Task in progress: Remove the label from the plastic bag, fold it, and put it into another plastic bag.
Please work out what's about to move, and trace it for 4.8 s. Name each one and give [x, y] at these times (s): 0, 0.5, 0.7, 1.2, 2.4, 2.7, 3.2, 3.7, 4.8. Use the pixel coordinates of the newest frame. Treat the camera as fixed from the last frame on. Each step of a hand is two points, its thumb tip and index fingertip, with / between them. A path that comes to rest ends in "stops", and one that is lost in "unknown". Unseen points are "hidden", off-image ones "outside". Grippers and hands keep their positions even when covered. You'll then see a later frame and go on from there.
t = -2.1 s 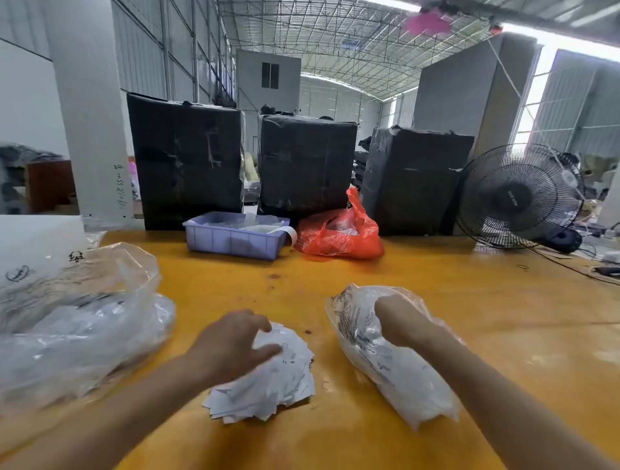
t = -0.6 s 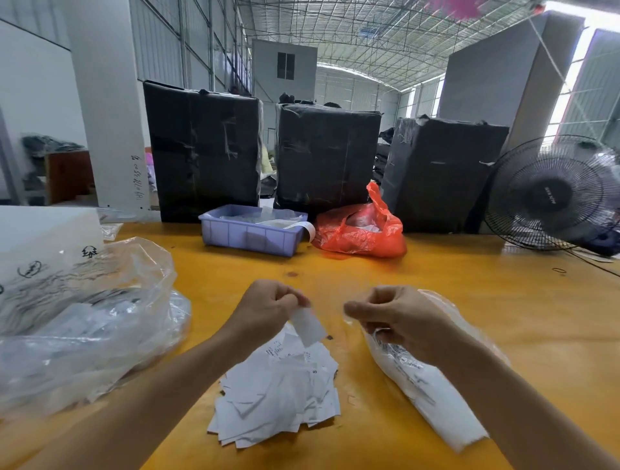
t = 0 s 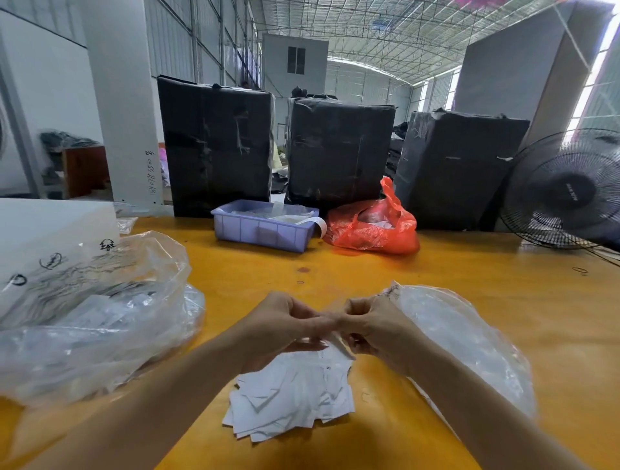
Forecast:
white printed label: [338, 345] [318, 340] [321, 337] [344, 330] [353, 305] [331, 322] [336, 298] [348, 299] [370, 279]
small clear plastic sleeve: [327, 316] [308, 303] [308, 303] [322, 291] [308, 309] [314, 310] [309, 308] [311, 312] [330, 333]
left hand: [336, 322]/[338, 330] [312, 301]/[322, 323] [312, 302]/[325, 324] [324, 291]/[338, 313] [313, 285]/[308, 306] [320, 287]/[321, 302] [324, 299]/[316, 295] [324, 303]/[317, 307] [346, 320]/[351, 326]
right hand: [317, 320]/[339, 326] [420, 318]/[434, 322] [461, 324]/[455, 331] [330, 327]/[330, 322] [354, 302]/[346, 279] [316, 295]/[312, 314] [316, 311]/[323, 312] [328, 309]/[334, 301] [362, 280]/[365, 274]

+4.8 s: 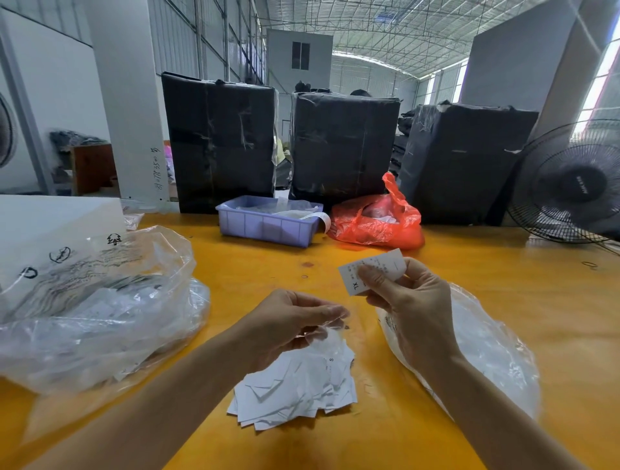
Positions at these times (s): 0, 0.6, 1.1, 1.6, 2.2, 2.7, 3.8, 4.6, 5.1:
white printed label: [372, 271] [353, 296] [347, 300] [334, 321] [327, 321] [320, 333] [312, 317] [180, 307] [97, 300]
small clear plastic sleeve: [332, 325] [323, 319] [327, 318] [329, 327] [325, 323] [320, 331] [312, 317] [180, 307] [97, 300]
left hand: [348, 311]/[353, 317] [335, 305]/[338, 306] [344, 326]/[333, 302] [334, 310]/[341, 331] [334, 291]/[338, 317] [335, 330]/[321, 309] [322, 287]/[326, 308] [102, 285]/[96, 281] [309, 286]/[306, 280]
right hand: [364, 272]/[367, 267] [338, 302]/[345, 295] [338, 301]/[342, 304] [336, 313]/[333, 317] [321, 323]/[317, 292] [325, 311]/[318, 305] [323, 301]/[320, 293] [448, 327]/[453, 332] [440, 324]/[445, 326]

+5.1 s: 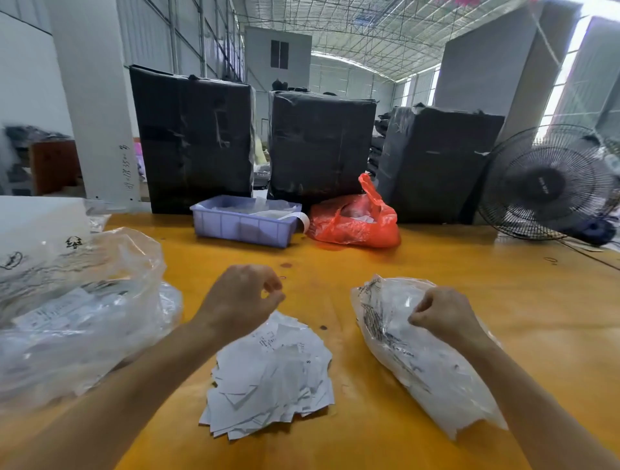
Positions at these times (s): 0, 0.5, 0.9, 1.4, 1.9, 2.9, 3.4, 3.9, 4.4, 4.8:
white printed label: hidden hidden hidden hidden hidden [305, 319] [305, 318] [334, 291] [326, 299] [325, 299]
small clear plastic sleeve: hidden [319, 310] [299, 308] [282, 299] [253, 291] [280, 312] [284, 315] [302, 328] [307, 329] [308, 332]
left hand: [285, 287]/[282, 282] [330, 301]/[327, 308] [309, 316]/[296, 316] [299, 319]/[284, 299] [263, 294]/[242, 293] [283, 302]/[280, 306] [290, 305]/[285, 308] [309, 326]/[298, 323] [314, 329]/[306, 330] [314, 334]/[309, 330]
right hand: [415, 322]/[420, 323] [304, 325]/[313, 296] [301, 306]/[301, 306] [302, 312]/[302, 310] [240, 363]/[245, 343] [319, 309]/[323, 298] [310, 317]/[310, 315] [320, 300]/[324, 290] [312, 300]/[317, 298] [311, 300]/[317, 300]

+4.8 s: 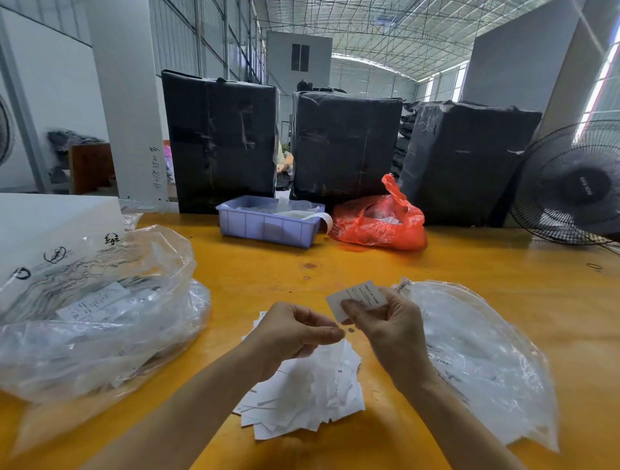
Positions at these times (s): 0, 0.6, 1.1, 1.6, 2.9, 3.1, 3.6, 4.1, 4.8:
white printed label: [356, 300] [341, 316] [344, 315] [355, 301] [312, 344] [315, 348] [324, 324] [128, 294] [122, 301]
small clear plastic sleeve: [338, 333] [324, 327] [323, 319] [318, 318] [315, 337] [315, 343] [323, 326] [128, 294] [122, 301]
left hand: [345, 337]/[339, 332] [333, 326]/[324, 313] [332, 324]/[322, 306] [327, 320]/[315, 305] [330, 323]/[316, 307] [329, 318]/[314, 308] [324, 329]/[319, 323] [115, 296]/[110, 289] [313, 287]/[311, 281]
right hand: [341, 301]/[348, 301] [333, 313]/[330, 318] [340, 317]/[345, 311] [349, 303]/[356, 306] [336, 315]/[329, 300] [321, 331]/[320, 311] [341, 312]/[343, 307] [449, 331]/[450, 321] [447, 288]/[436, 303]

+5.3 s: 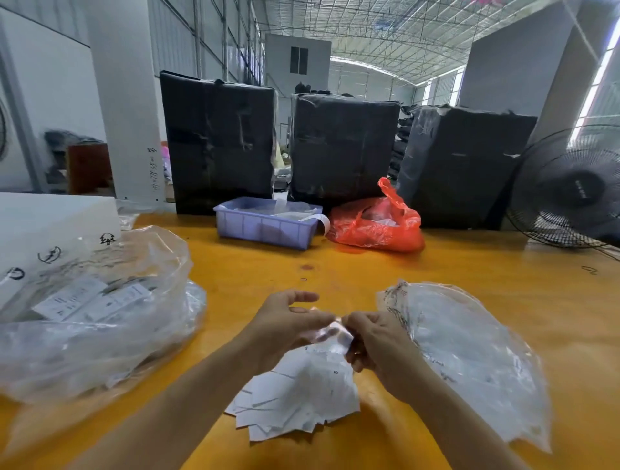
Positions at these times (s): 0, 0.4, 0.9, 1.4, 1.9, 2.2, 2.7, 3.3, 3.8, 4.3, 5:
white printed label: hidden hidden hidden hidden [329, 326] [313, 340] [334, 327] [351, 306] [351, 313] [343, 319] [333, 322]
small clear plastic sleeve: [334, 332] [314, 323] [322, 325] [285, 296] [295, 303] [295, 301] [304, 307] [325, 329] [325, 328] [323, 327] [330, 326]
left hand: [338, 321]/[323, 299] [320, 311]/[302, 294] [327, 319]/[323, 320] [301, 300]/[287, 303] [298, 291]/[298, 299] [301, 296]/[298, 300] [307, 300]/[304, 304] [331, 323]/[329, 322] [328, 321]/[328, 320] [327, 326]/[327, 326] [334, 331]/[329, 326]
right hand: [342, 320]/[346, 338] [326, 325]/[328, 328] [329, 320]/[323, 324] [289, 353]/[300, 353] [338, 319]/[333, 331] [319, 340]/[320, 345] [334, 323]/[334, 327] [341, 310]/[346, 292] [341, 316]/[344, 298] [333, 325]/[333, 310] [339, 315]/[344, 298]

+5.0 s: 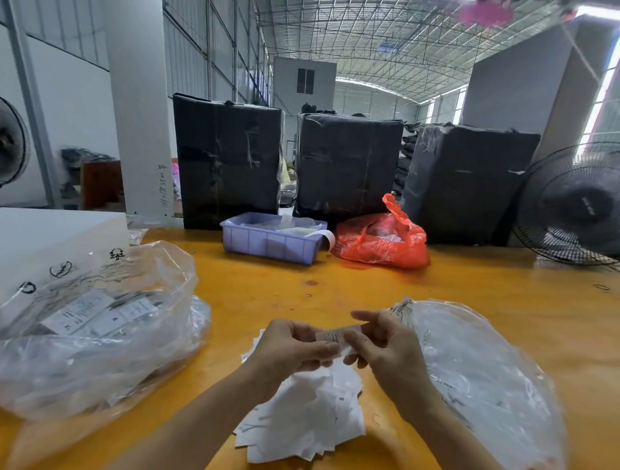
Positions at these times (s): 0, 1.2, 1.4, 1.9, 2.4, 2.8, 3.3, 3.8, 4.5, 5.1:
white printed label: [338, 340] [311, 358] [306, 348] [143, 272] hidden hidden hidden hidden hidden hidden
small clear plastic sleeve: [334, 344] [311, 356] [306, 347] [143, 272] hidden hidden hidden hidden hidden hidden
white printed label: hidden hidden hidden [306, 370] [306, 370] [306, 370] [306, 370] [306, 370] [306, 370] [338, 339]
small clear plastic sleeve: hidden hidden hidden hidden hidden hidden [448, 304] [342, 346] [310, 325] [298, 319]
left hand: [339, 349]/[334, 344] [325, 338]/[320, 343] [317, 331]/[308, 335] [147, 270]/[137, 271] [153, 312]/[129, 306] [262, 270]/[254, 249] [351, 328]/[341, 317] [335, 329]/[327, 332] [316, 321]/[305, 322] [299, 307]/[300, 316]
right hand: [343, 333]/[348, 316] [326, 341]/[318, 334] [324, 334]/[312, 326] [441, 300]/[426, 292] [447, 356]/[446, 357] [458, 339]/[453, 348] [445, 309]/[439, 305] [347, 332]/[338, 335] [341, 318]/[344, 315] [345, 335]/[336, 334]

